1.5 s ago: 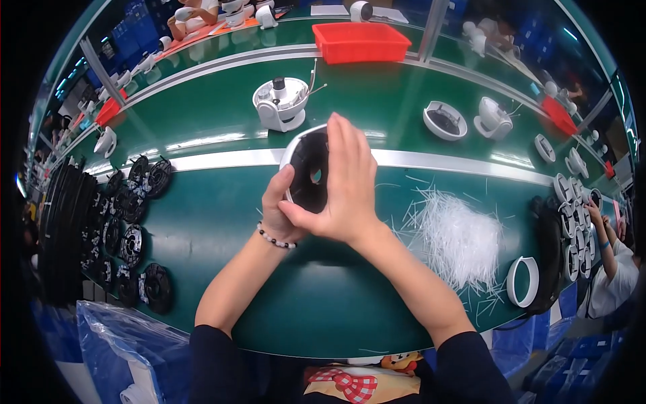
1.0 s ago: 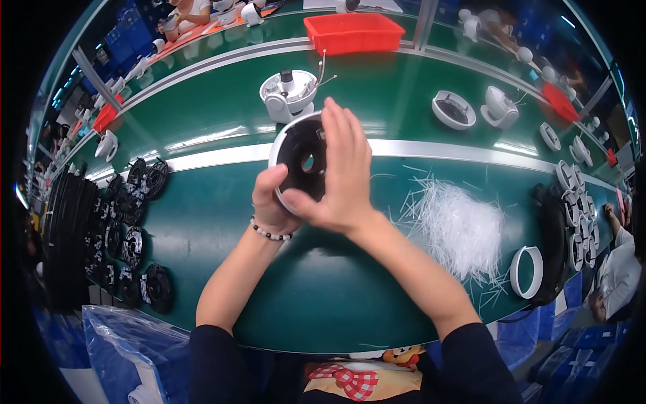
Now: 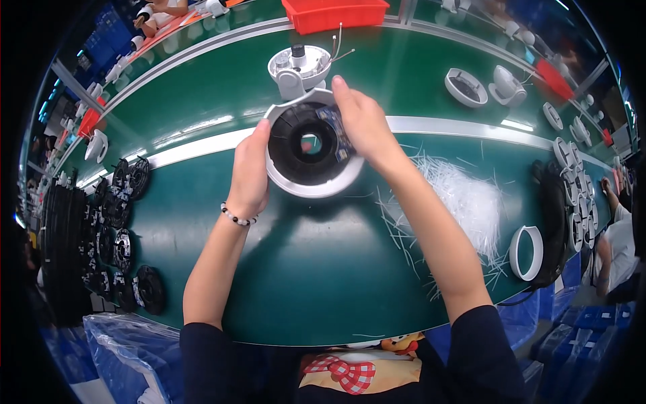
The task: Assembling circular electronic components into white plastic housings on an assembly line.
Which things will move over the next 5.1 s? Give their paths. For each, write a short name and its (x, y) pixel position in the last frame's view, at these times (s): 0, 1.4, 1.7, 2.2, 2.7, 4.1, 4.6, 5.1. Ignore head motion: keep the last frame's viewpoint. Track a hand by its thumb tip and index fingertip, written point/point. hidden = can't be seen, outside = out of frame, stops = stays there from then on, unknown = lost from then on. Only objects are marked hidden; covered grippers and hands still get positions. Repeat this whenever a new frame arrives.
white housing with black disc fitted: (313, 143) (421, 71) stops
white plastic housing ring: (526, 252) (436, 214) (305, 242) (270, 242) (304, 129) (285, 159) (283, 164) (288, 166)
black circular electronic component: (149, 289) (149, 289) (144, 284) (156, 179) (263, 129) (281, 165) (284, 167) (290, 170)
left hand: (266, 123)/(292, 132) (134, 222)/(137, 210) (149, 279)/(147, 256) (160, 174)/(157, 162) (288, 156)/(268, 127) (249, 138)/(286, 131) (248, 140)/(289, 132) (241, 134)/(298, 133)
right hand: (335, 81)/(334, 112) (414, 266)/(431, 273) (311, 296)/(312, 284) (291, 273)/(254, 202) (275, 152)/(339, 96) (272, 199)/(299, 112) (271, 205)/(299, 120) (277, 210)/(302, 120)

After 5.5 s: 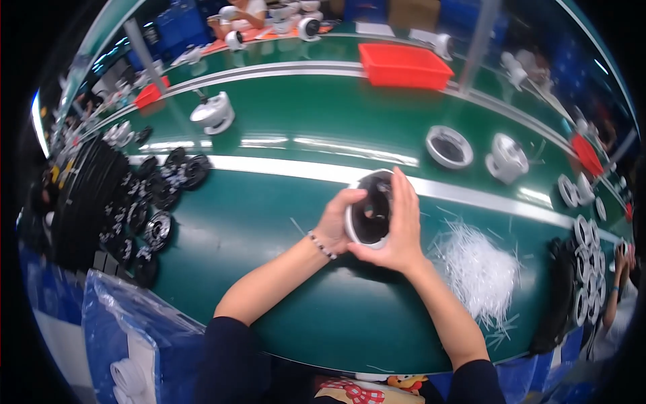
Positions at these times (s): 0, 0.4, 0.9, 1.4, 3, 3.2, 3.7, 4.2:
white plastic housing ring: (370, 209) (348, 135) (445, 139) stops
black circular electronic component: (373, 209) (346, 136) (445, 139) stops
stack of white housing rings: (128, 376) (128, 376) (128, 376) (129, 378) (532, 222) (531, 211) stops
left hand: (362, 186)/(383, 183) (329, 118)/(336, 122) (182, 192)/(179, 168) (150, 376)/(128, 366) (530, 198)/(522, 197) (501, 168)/(503, 151) (121, 402)/outside outside
right hand: (354, 243)/(401, 174) (397, 268)/(416, 211) (345, 300)/(317, 269) (309, 287)/(280, 248) (551, 238)/(544, 239) (556, 250)/(580, 234) (386, 249)/(410, 200) (292, 219)/(257, 180)

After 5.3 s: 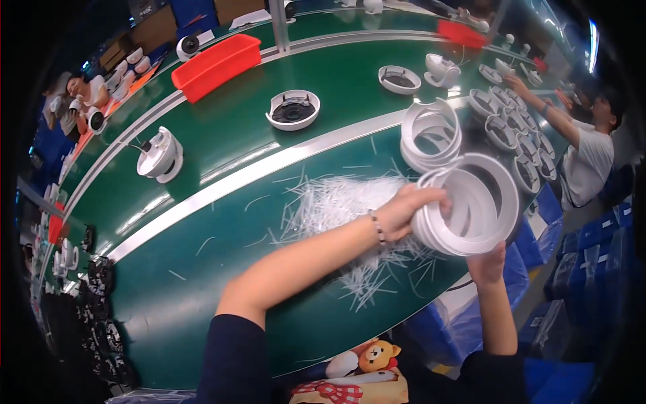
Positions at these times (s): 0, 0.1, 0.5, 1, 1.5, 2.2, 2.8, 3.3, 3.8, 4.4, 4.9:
stack of white housing rings: (466, 205) (461, 206) (425, 186) stops
stack of white housing rings: hidden hidden hidden hidden hidden outside hidden (161, 281) (431, 269) (325, 138) (287, 165)
left hand: (439, 192)/(443, 189) (445, 189)/(436, 184) (403, 171)/(395, 149) unknown
right hand: (498, 245)/(476, 205) (489, 235)/(483, 206) (479, 209)/(498, 187) (178, 335)/(124, 301) (162, 382)/(112, 364) (144, 366)/(105, 352) (179, 385)/(142, 379) (308, 373)/(285, 374) (464, 321)/(456, 239) (305, 199)/(350, 151) (133, 269)/(109, 218)

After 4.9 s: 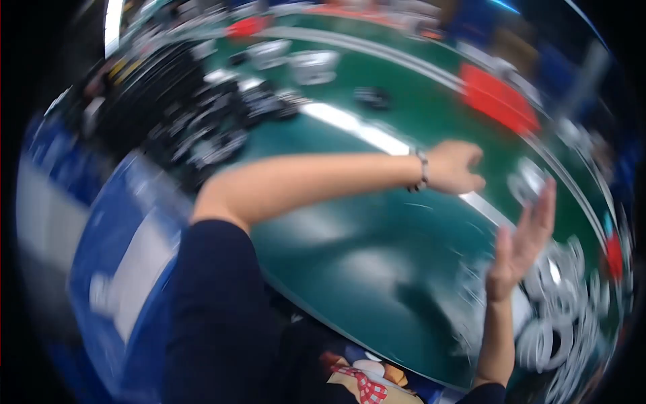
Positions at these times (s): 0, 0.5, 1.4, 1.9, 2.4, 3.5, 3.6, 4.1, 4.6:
stack of white housing rings: (102, 293) (105, 288) (95, 203) (502, 201) (517, 245) (503, 242) stops
white plastic housing ring: hidden hidden hidden hidden hidden (535, 224) (530, 204) (410, 234) (459, 187)
black circular electronic component: (371, 98) (371, 98) (371, 98) (371, 98) (371, 98) (440, 143) (442, 141) (412, 131) (419, 131)
left hand: (479, 185)/(473, 156) (112, 285)/(96, 276) (114, 210)/(123, 177) (492, 162)/(499, 183) (502, 221)/(503, 232) (424, 120)/(428, 115) (423, 122)/(431, 118) (393, 143)/(387, 122) (403, 163)/(396, 127)
right hand: (504, 229)/(553, 192) (324, 171)/(333, 113) (380, 236)/(375, 218) (449, 321)/(458, 312) (495, 267)/(513, 251) (554, 235)/(557, 221) (551, 226)/(556, 211) (413, 242)/(440, 203) (448, 177)/(477, 180)

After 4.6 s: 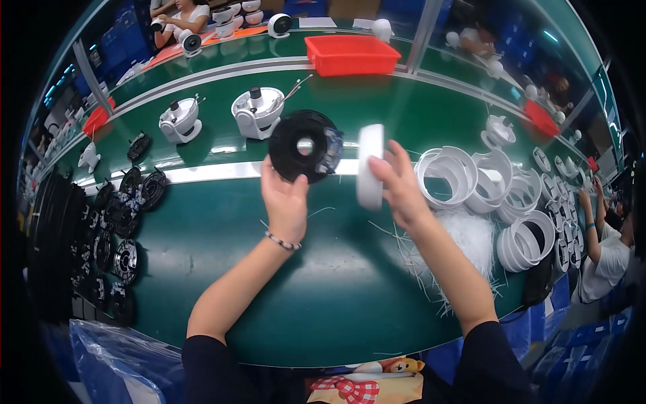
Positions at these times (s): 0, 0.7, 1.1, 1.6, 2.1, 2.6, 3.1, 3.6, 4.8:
white plastic housing ring: (370, 167) (289, 180) (261, 186) (224, 200) (223, 198) (208, 194) (199, 210) (185, 214) (142, 146)
black circular electronic component: (305, 146) (290, 186) (265, 191) (226, 203) (225, 200) (210, 198) (200, 211) (186, 211) (142, 147)
left hand: (305, 178)/(279, 148) (263, 160)/(302, 154) (230, 164)/(277, 157) (196, 174)/(238, 164) (191, 163)/(245, 158) (185, 159)/(232, 153) (193, 166)/(224, 169) (170, 195)/(210, 175) (153, 127)/(153, 135)
right hand: (357, 169)/(382, 146) (286, 224)/(318, 136) (260, 233)/(278, 143) (229, 244)/(238, 159) (230, 246)/(241, 145) (211, 243)/(222, 135) (210, 253)/(202, 153) (200, 254)/(197, 166) (360, 218)/(355, 208)

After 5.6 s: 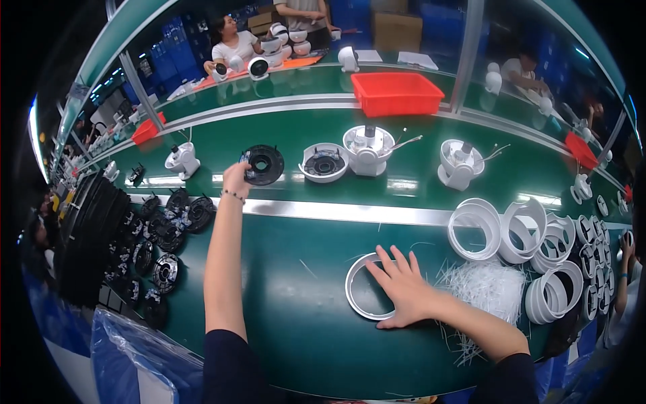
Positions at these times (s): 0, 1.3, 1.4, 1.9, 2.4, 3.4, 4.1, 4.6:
black circular electronic component: (261, 165) (281, 209) (288, 218) (287, 234) (274, 247) (224, 257) (273, 177) hidden
white plastic housing ring: (373, 287) (359, 238) (349, 232) (336, 214) (301, 237) (265, 248) (284, 174) hidden
left hand: (253, 163)/(253, 159) (305, 224)/(281, 190) (317, 234)/(293, 196) (273, 203)/(301, 198) (256, 211)/(300, 210) (226, 215)/(278, 218) (258, 159)/(273, 158) (191, 166)/(193, 164)
right hand: (384, 320)/(372, 261) (363, 253)/(366, 218) (365, 239)/(358, 212) (336, 249)/(365, 185) (295, 278)/(337, 196) (268, 285)/(289, 204) (340, 221)/(352, 182) (431, 209)/(432, 195)

